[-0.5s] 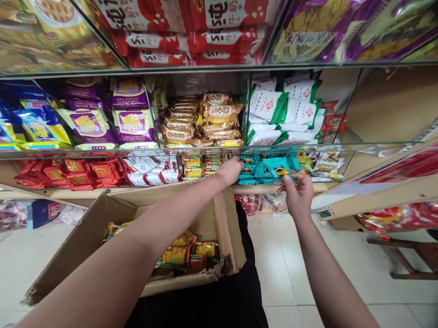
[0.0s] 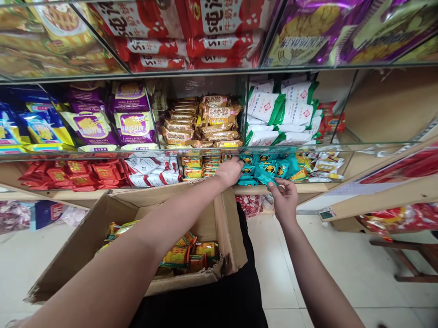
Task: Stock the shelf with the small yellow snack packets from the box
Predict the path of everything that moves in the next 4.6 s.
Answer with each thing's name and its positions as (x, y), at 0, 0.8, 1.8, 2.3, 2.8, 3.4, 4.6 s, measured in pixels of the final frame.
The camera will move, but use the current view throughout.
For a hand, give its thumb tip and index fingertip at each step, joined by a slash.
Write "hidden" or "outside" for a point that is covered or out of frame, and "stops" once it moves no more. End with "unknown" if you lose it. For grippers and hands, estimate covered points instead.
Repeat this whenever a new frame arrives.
teal snack packet: (267, 177) (263, 182) (231, 188) (217, 190) (212, 190) (210, 189) (215, 187)
teal snack packet: (247, 168) (244, 166) (211, 179) (202, 181) (200, 184) (197, 182) (205, 189)
teal snack packet: hidden hidden hidden hidden (252, 171) (256, 180) (224, 199)
left hand: (240, 173)/(241, 169) (241, 168)/(242, 159) (220, 194)/(215, 181) (213, 188)/(209, 185) (210, 188)/(208, 188) (206, 188)/(204, 184) (213, 196)/(211, 180)
right hand: (271, 184)/(277, 182) (266, 183)/(272, 175) (239, 195)/(244, 188) (231, 191)/(232, 181) (245, 174)/(240, 164) (262, 183)/(267, 184) (226, 207)/(232, 185)

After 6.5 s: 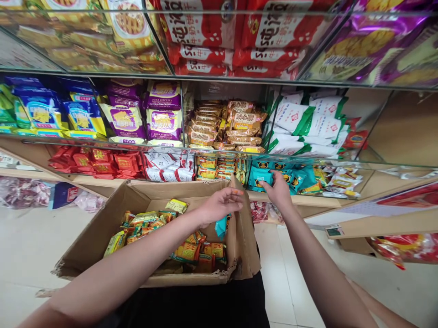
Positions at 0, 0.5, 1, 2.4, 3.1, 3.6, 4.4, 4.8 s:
teal snack packet: (221, 226) (220, 226) (232, 205) (260, 166) hidden hidden hidden hidden
left hand: (245, 206)/(246, 196) (247, 207)/(246, 199) (238, 181)/(238, 177) (262, 191)/(269, 176) (260, 188)/(281, 169) (273, 180)/(282, 161) (266, 187)/(279, 171) (262, 196)/(274, 176)
right hand: (259, 181)/(269, 170) (265, 181)/(267, 169) (263, 191)/(263, 185) (291, 176)/(304, 165) (295, 174)/(298, 167) (289, 176)/(292, 165) (279, 187)/(283, 175) (274, 189)/(278, 178)

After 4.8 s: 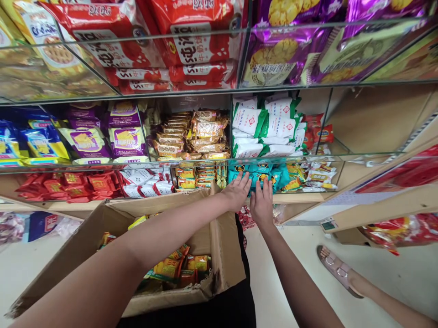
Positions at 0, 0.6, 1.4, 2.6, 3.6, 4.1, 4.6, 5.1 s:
teal snack packet: (279, 177) (279, 177) (296, 188) (282, 181) (280, 175) (276, 176) (278, 174) hidden
left hand: (242, 202)/(252, 181) (256, 195)/(263, 177) (253, 192)/(262, 180) (250, 189)/(259, 178) (251, 188)/(261, 174) (252, 188)/(261, 173) (256, 187)/(261, 170) (256, 190)/(261, 169)
right hand: (253, 194)/(256, 181) (274, 188)/(276, 187) (293, 200)/(297, 204) (281, 190)/(285, 194) (279, 185)/(279, 187) (274, 186)/(280, 186) (260, 185)/(270, 175) (261, 186)/(261, 175)

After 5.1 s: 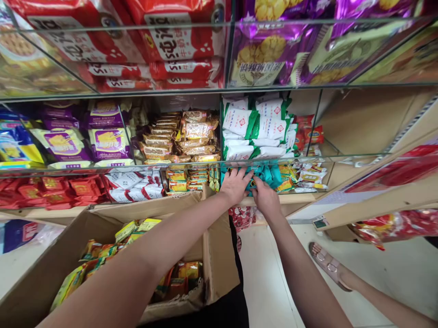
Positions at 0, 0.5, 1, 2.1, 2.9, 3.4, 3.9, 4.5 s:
teal snack packet: (259, 177) (266, 175) (277, 184) (260, 183) (261, 173) (247, 188) (248, 176) (249, 179)
left hand: (248, 191)/(253, 170) (246, 191)/(253, 169) (248, 190)/(253, 169) (237, 197)/(237, 189) (240, 189)/(235, 184) (246, 189)/(236, 182) (239, 191)/(228, 181) (241, 196)/(233, 175)
right hand: (253, 187)/(253, 176) (255, 190)/(252, 186) (277, 195)/(282, 197) (255, 195)/(255, 194) (260, 173)/(269, 173) (253, 187)/(253, 185) (251, 179)/(246, 173) (254, 181)/(254, 174)

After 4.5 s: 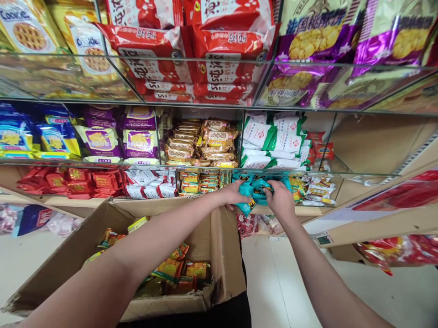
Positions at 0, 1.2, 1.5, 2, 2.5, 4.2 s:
teal snack packet: (261, 187) (259, 188) (254, 200) (274, 193) (266, 190) (265, 182)
teal snack packet: (244, 197) (241, 194) (242, 192) (237, 190) (232, 189) (239, 186)
left hand: (253, 202)/(245, 182) (249, 193)/(240, 186) (255, 193)/(248, 190) (239, 183)/(235, 182) (234, 183)/(231, 182) (265, 190)/(262, 178)
right hand: (265, 189)/(265, 183) (259, 189)/(258, 195) (252, 204)/(257, 201) (269, 200)/(276, 203) (259, 196)/(261, 208) (265, 182)/(267, 181)

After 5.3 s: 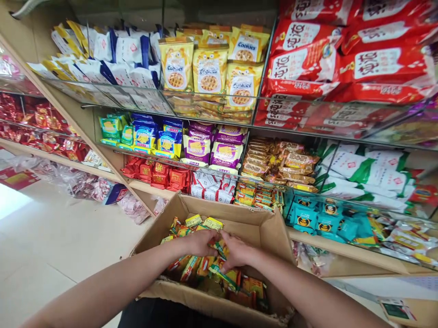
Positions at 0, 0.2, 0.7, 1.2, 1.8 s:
small yellow snack packet: hidden (227, 252) (226, 253) (228, 252) (228, 212)
left hand: (216, 253)/(219, 243) (216, 244)/(217, 240) (209, 186)/(205, 177) (211, 182)/(215, 174) (233, 229)/(232, 221)
right hand: (225, 273)/(221, 236) (230, 268)/(227, 248) (229, 263)/(226, 251) (231, 261)/(227, 248) (237, 211)/(240, 214)

